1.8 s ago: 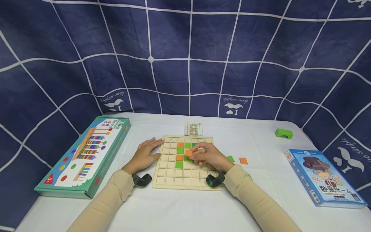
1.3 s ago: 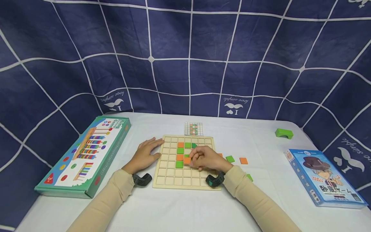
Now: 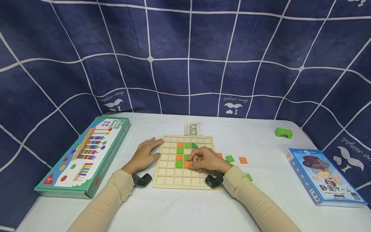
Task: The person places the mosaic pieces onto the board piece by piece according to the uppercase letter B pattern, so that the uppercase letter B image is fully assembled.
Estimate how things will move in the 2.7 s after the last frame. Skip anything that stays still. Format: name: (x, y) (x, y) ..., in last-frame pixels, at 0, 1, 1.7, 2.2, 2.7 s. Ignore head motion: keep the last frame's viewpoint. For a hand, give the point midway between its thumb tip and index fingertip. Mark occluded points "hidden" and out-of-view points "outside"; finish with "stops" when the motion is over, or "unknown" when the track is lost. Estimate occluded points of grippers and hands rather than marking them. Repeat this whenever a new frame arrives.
right hand: (187, 167) (213, 158) (222, 165) (223, 166) (225, 162)

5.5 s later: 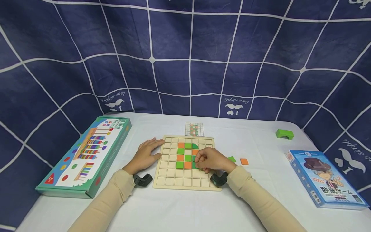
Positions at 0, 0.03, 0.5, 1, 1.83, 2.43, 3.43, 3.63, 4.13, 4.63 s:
orange square tile: (244, 162) (244, 162) (244, 162) hidden hidden (244, 161) (244, 160) (244, 158) (237, 157) (225, 163)
right hand: (194, 168) (194, 168) (194, 168) (204, 162) (238, 155) (246, 161) (246, 163) (246, 161) (240, 160) (227, 166)

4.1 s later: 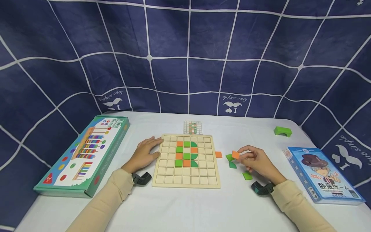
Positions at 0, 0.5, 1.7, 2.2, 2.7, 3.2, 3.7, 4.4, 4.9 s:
orange square tile: (235, 155) (223, 161) (190, 167) (183, 166) (180, 170) stops
right hand: (238, 158) (226, 164) (192, 171) (183, 171) (181, 173) (178, 174) (179, 173) (200, 153) (222, 146)

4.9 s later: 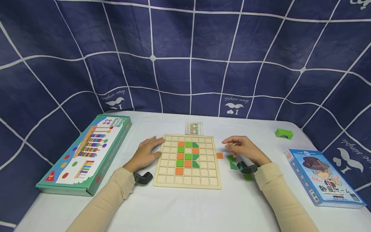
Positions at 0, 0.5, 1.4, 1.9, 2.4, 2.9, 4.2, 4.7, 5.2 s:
light green square tile: (231, 159) (231, 159) (231, 159) (231, 158) (231, 155) (224, 153) (197, 161) (196, 168) (196, 172)
right hand: (224, 147) (233, 152) (234, 160) (234, 161) (233, 158) (226, 155) (198, 165) (197, 173) (197, 175)

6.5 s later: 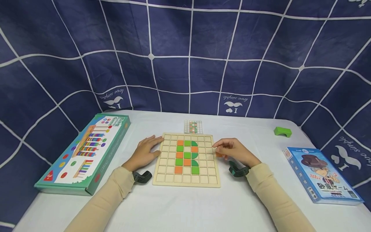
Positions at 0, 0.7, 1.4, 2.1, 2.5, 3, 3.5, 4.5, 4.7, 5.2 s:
light green square tile: (247, 176) (247, 176) (247, 176) (246, 175) (237, 173) (221, 173) (204, 171) (184, 175) (181, 175) (178, 178)
right hand: (214, 151) (231, 154) (250, 176) (249, 178) (240, 177) (225, 177) (206, 175) (185, 180) (182, 180) (179, 183)

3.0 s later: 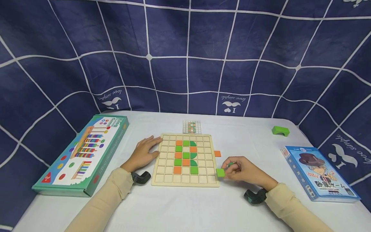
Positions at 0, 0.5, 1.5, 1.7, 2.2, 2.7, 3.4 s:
light green square tile: (220, 173) (202, 170) (183, 175) (180, 175) (177, 178) stops
right hand: (224, 177) (205, 175) (184, 179) (181, 180) (178, 183) (177, 183) (186, 163)

